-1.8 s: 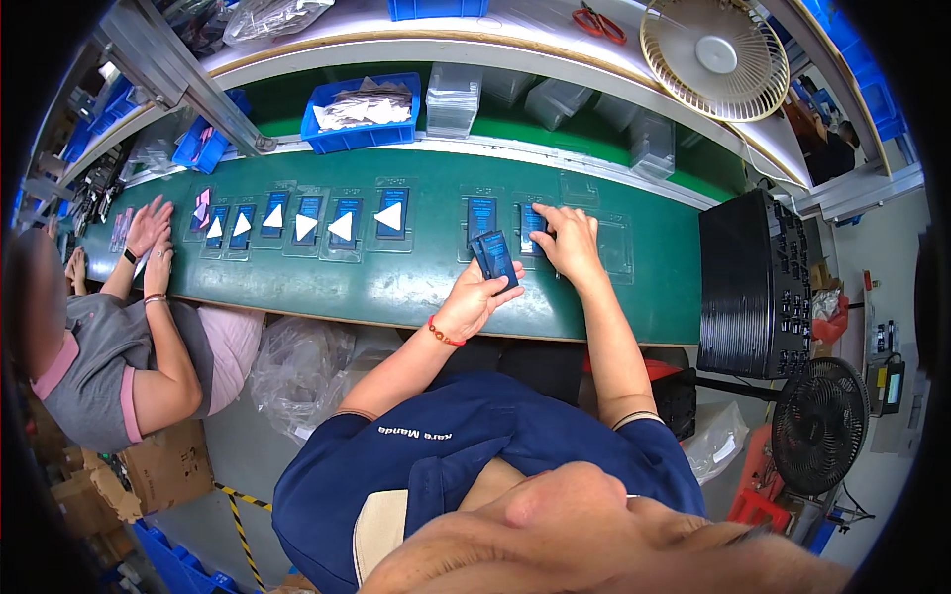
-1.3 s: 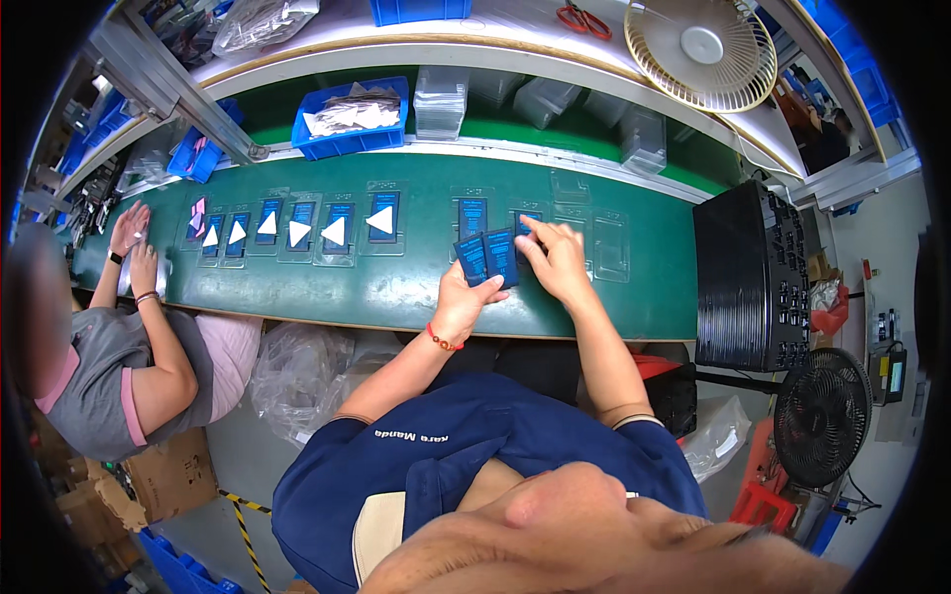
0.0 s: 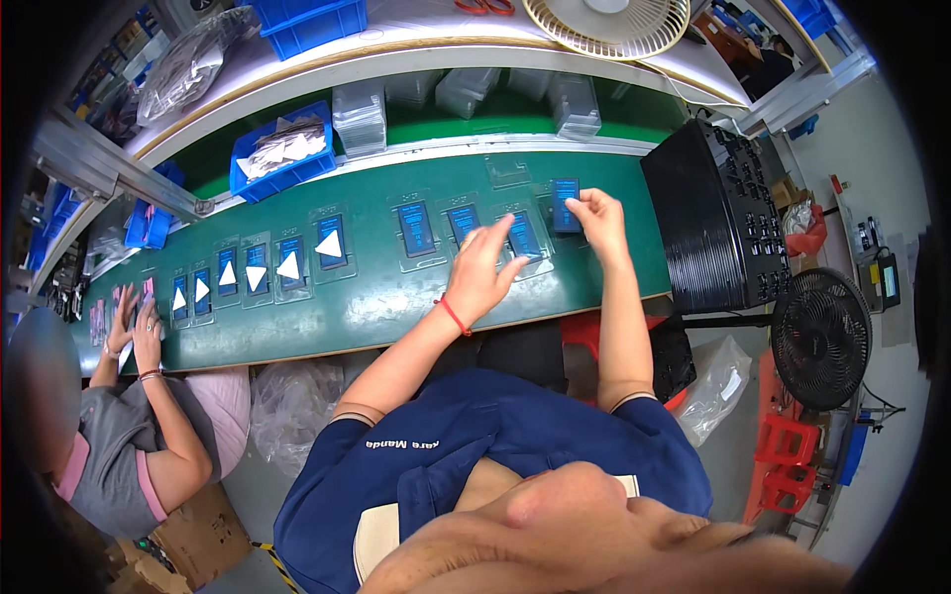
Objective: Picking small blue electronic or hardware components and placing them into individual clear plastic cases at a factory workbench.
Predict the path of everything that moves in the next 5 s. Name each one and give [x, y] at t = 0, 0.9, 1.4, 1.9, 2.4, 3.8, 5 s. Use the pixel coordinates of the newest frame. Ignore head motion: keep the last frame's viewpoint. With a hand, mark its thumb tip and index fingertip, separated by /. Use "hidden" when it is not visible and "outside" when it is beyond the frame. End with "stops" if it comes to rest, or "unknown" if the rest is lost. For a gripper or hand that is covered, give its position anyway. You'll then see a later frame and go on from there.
blue battery: [566, 206] [510, 221] stops
clear plastic case: [566, 227] [509, 221] stops
white triangular pick: hidden hidden hidden hidden [358, 238] [238, 277] [238, 277]
left hand: [521, 260]/[506, 213] [437, 243]/[422, 209] [289, 154]/[303, 140] [285, 160]/[288, 159] [366, 242]/[366, 245] [272, 156]/[271, 152] [494, 237]/[501, 226]
right hand: [558, 210]/[562, 208] [506, 236]/[517, 208] [504, 234]/[515, 207] [502, 224]/[510, 201] [411, 231]/[413, 222] [470, 276]/[474, 253] [537, 234]/[539, 221]

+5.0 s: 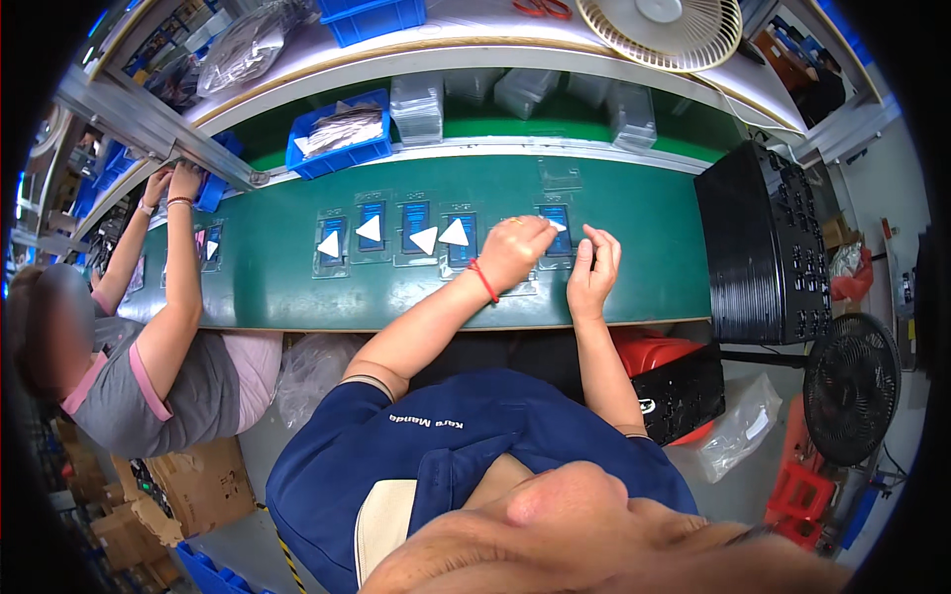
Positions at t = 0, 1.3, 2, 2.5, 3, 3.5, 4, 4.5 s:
blue battery: [554, 229] [391, 226] stops
clear plastic case: [516, 275] [347, 242] stops
clear plastic case: [554, 232] [391, 228] stops
white triangular pick: [455, 233] [311, 247] stops
white triangular pick: [557, 226] hidden [385, 236] stops
black plastic tray: [795, 241] [795, 241] [799, 237] [826, 335] [686, 411] [687, 401] [691, 403] [679, 450]
left hand: [539, 240]/[547, 230] [299, 236]/[275, 220] [523, 258]/[534, 230] [521, 273]/[531, 251] [517, 267]/[530, 245] [512, 263]/[519, 234] [524, 262]/[524, 231] [539, 249]/[538, 229]
right hand: [582, 242]/[586, 230] [368, 282]/[364, 236] [769, 248]/[782, 239] [788, 348]/[809, 337] [674, 380]/[678, 385] [667, 356]/[672, 361] [668, 354]/[679, 362] [662, 309]/[679, 307]

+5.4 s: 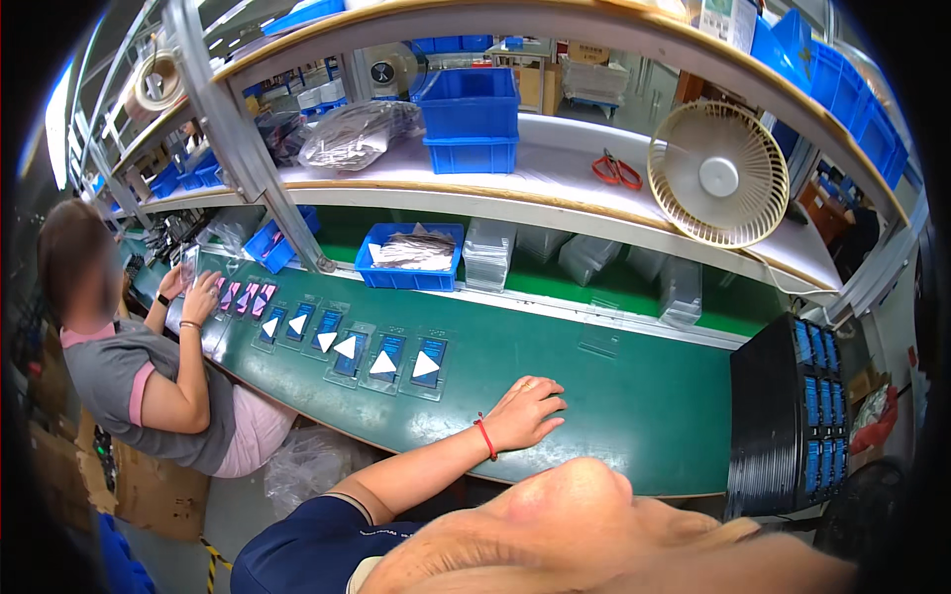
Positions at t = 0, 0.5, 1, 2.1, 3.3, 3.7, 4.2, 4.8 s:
clear plastic case: hidden hidden hidden hidden hidden hidden [646, 303] [560, 380]
right hand: [571, 404]/[572, 393] [556, 423]/[558, 412] [557, 429]/[559, 417] [695, 453]/[699, 455] [664, 339]/[699, 323] [667, 286]/[698, 278] [632, 332]/[665, 308] [595, 392]/[608, 378]

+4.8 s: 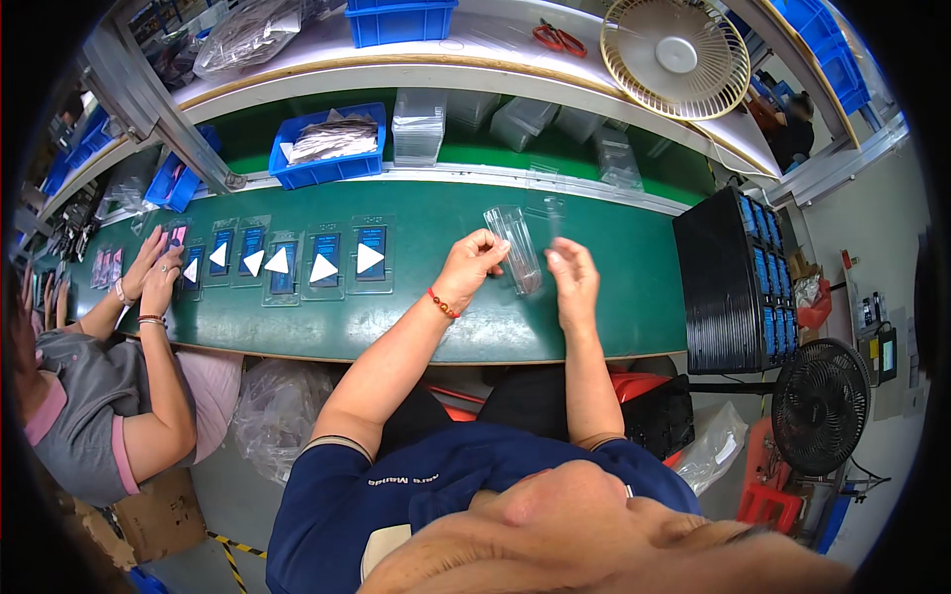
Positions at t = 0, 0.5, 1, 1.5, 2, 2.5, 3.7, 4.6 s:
clear plastic case: [556, 223] [600, 265] [600, 265] [606, 257] [591, 262] [578, 266] stops
clear plastic case: hidden [520, 258] [554, 265] stops
clear plastic case: [516, 248] [514, 261] [490, 258] stops
clear plastic case: hidden [507, 260] [474, 262] [454, 263] stops
clear plastic case: [544, 190] [544, 190] [544, 190] [544, 190] [544, 190] [628, 231] [617, 267] [617, 267]
left hand: [506, 243]/[503, 250] [503, 252]/[502, 260] [466, 252]/[467, 256] [443, 257]/[426, 234] [443, 260]/[430, 237] [441, 264]/[431, 244] [437, 261]/[431, 244] [439, 265]/[437, 255]
right hand: [551, 256]/[560, 242] [515, 269]/[534, 245] [483, 271]/[493, 246] [594, 259]/[621, 250] [543, 215]/[581, 197] [612, 241]/[633, 222] [794, 302]/[804, 318] [755, 300]/[769, 324]

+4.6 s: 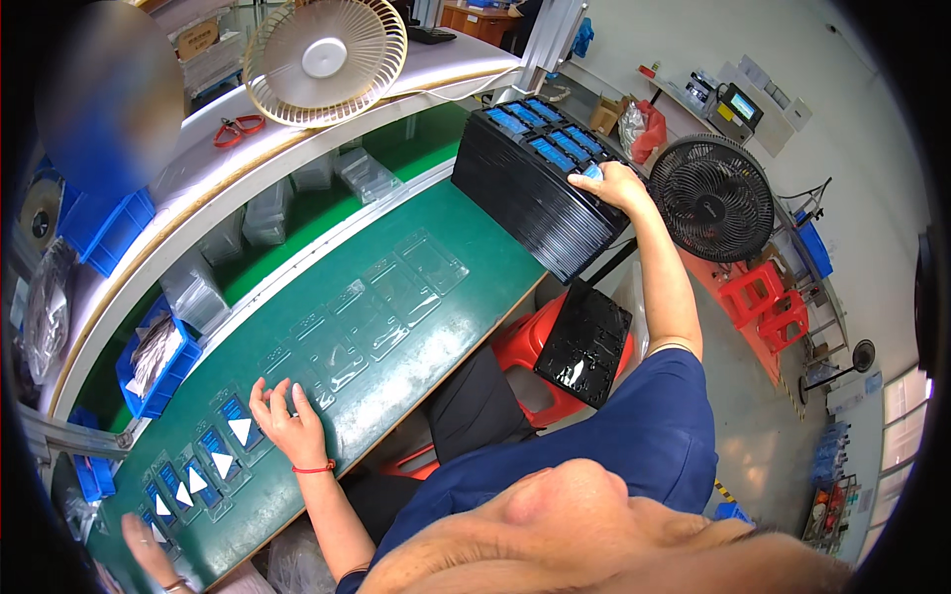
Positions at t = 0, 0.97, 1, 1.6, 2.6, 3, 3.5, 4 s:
blue battery: hidden hidden hidden hidden [240, 505] [247, 488] [266, 442] [294, 388]
blue battery: hidden hidden hidden hidden hidden hidden [248, 474] [261, 452]
left hand: [293, 391]/[285, 384] [304, 381]/[298, 382] [304, 381]/[298, 382] [310, 378]/[306, 380] [311, 444]/[296, 416] [320, 435]/[298, 413] [334, 414]/[309, 397] [340, 411]/[314, 388]
right hand: [569, 180]/[601, 185] [539, 117]/[578, 113] [533, 121]/[573, 116] [531, 103]/[565, 103] [300, 364]/[290, 347] [302, 377]/[300, 361] [332, 379]/[301, 340] [346, 351]/[328, 322]

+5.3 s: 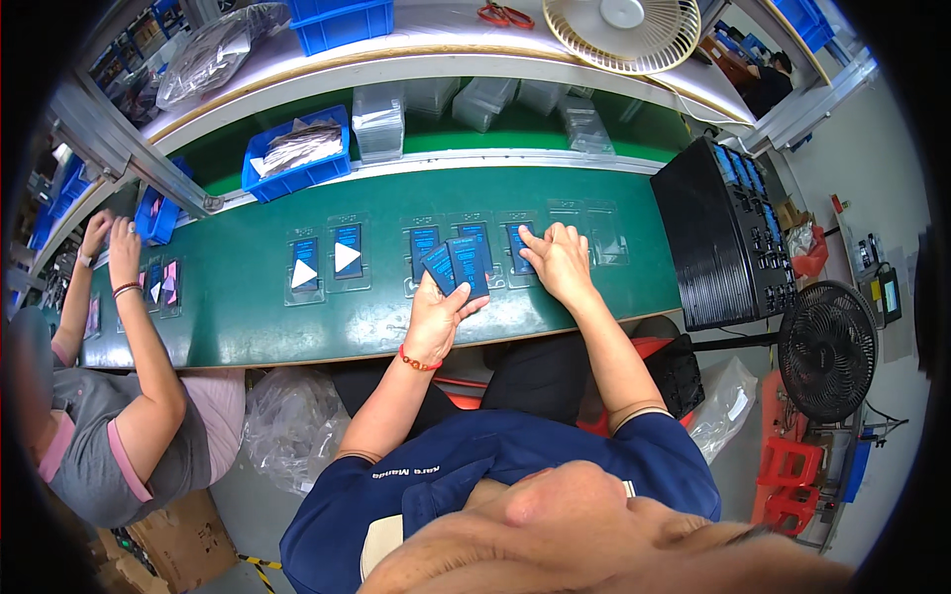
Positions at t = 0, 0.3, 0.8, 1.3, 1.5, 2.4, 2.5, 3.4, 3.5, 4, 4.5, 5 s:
clear plastic case: [565, 223] [565, 223] [565, 223] [546, 257] [542, 261] [514, 256] stops
clear plastic case: [605, 235] [605, 235] [605, 235] [605, 235] [605, 235] [605, 235] [605, 235] [568, 256] [561, 252] [545, 253] stops
blue battery: [522, 247] [472, 263] stops
blue battery: [468, 267] [495, 273] [566, 243] [544, 255] [541, 258] [514, 253] stops
blue battery: [441, 270] [465, 274] [455, 268] [480, 266] [510, 257] [621, 228] [607, 234] [565, 248] [559, 249] [543, 250] stops
bunch of white triangular picks: hidden hidden hidden hidden hidden hidden hidden hidden hidden hidden [280, 153] [330, 224]
left hand: [469, 285]/[460, 256] [488, 290]/[478, 260] [473, 282]/[467, 257] [491, 280]/[487, 255] unknown
right hand: [525, 256]/[523, 231] [503, 267]/[504, 255] [569, 235]/[576, 225] [554, 257]/[549, 243] [545, 269]/[546, 250] [613, 220]/[625, 205] [606, 229]/[616, 211] [568, 265]/[565, 242] [549, 281]/[563, 234] [517, 292]/[548, 233] unknown

